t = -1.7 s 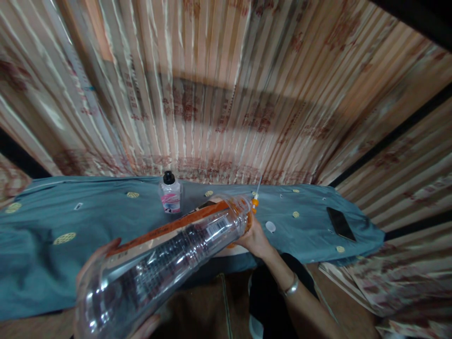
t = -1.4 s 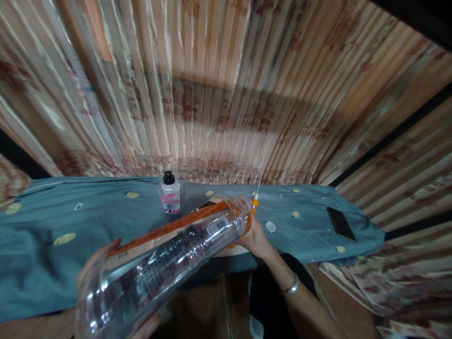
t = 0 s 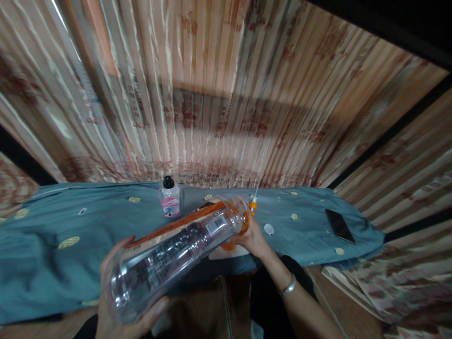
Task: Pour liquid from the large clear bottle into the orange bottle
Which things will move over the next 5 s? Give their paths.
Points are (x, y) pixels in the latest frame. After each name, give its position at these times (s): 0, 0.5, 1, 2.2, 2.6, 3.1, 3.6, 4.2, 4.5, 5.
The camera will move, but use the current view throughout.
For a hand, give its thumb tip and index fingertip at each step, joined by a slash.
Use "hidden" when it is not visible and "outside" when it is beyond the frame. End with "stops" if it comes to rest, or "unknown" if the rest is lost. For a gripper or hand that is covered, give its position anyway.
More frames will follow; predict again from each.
large clear bottle with orange label: (179, 252) (185, 244) (189, 240) (189, 244) (189, 243) (190, 243) (191, 244) (191, 243) (191, 243) (195, 243)
left hand: (164, 285)/(126, 241) (169, 275)/(137, 237) (170, 275)/(139, 237) (168, 278)/(137, 239) (169, 279)/(137, 240) (171, 277)/(139, 240) (173, 276)/(139, 242) (174, 279)/(140, 242) (177, 276)/(141, 241) (183, 275)/(147, 235)
right hand: (224, 239)/(232, 208) (224, 236)/(233, 205) (225, 234)/(235, 201) (225, 234)/(235, 204) (225, 234)/(234, 204) (225, 233)/(234, 205) (227, 232)/(234, 206) (230, 228)/(238, 200) stops

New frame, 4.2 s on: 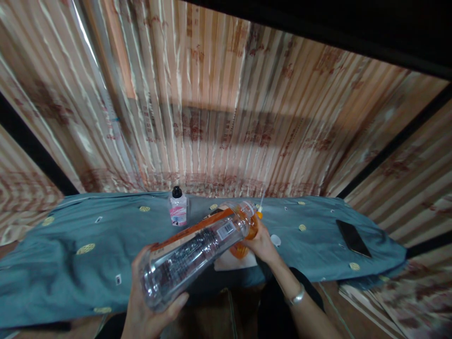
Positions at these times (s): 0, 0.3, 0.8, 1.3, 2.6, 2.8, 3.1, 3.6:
large clear bottle with orange label: (198, 250) (198, 251) (202, 251) (210, 248) (180, 255) (177, 254) (175, 253) (174, 253)
small orange bottle: (245, 238) (243, 240) (244, 240) (241, 251) (242, 232) stops
left hand: (182, 285)/(151, 248) (185, 283)/(152, 248) (191, 281)/(158, 242) (192, 279)/(182, 250) (162, 285)/(151, 253) unknown

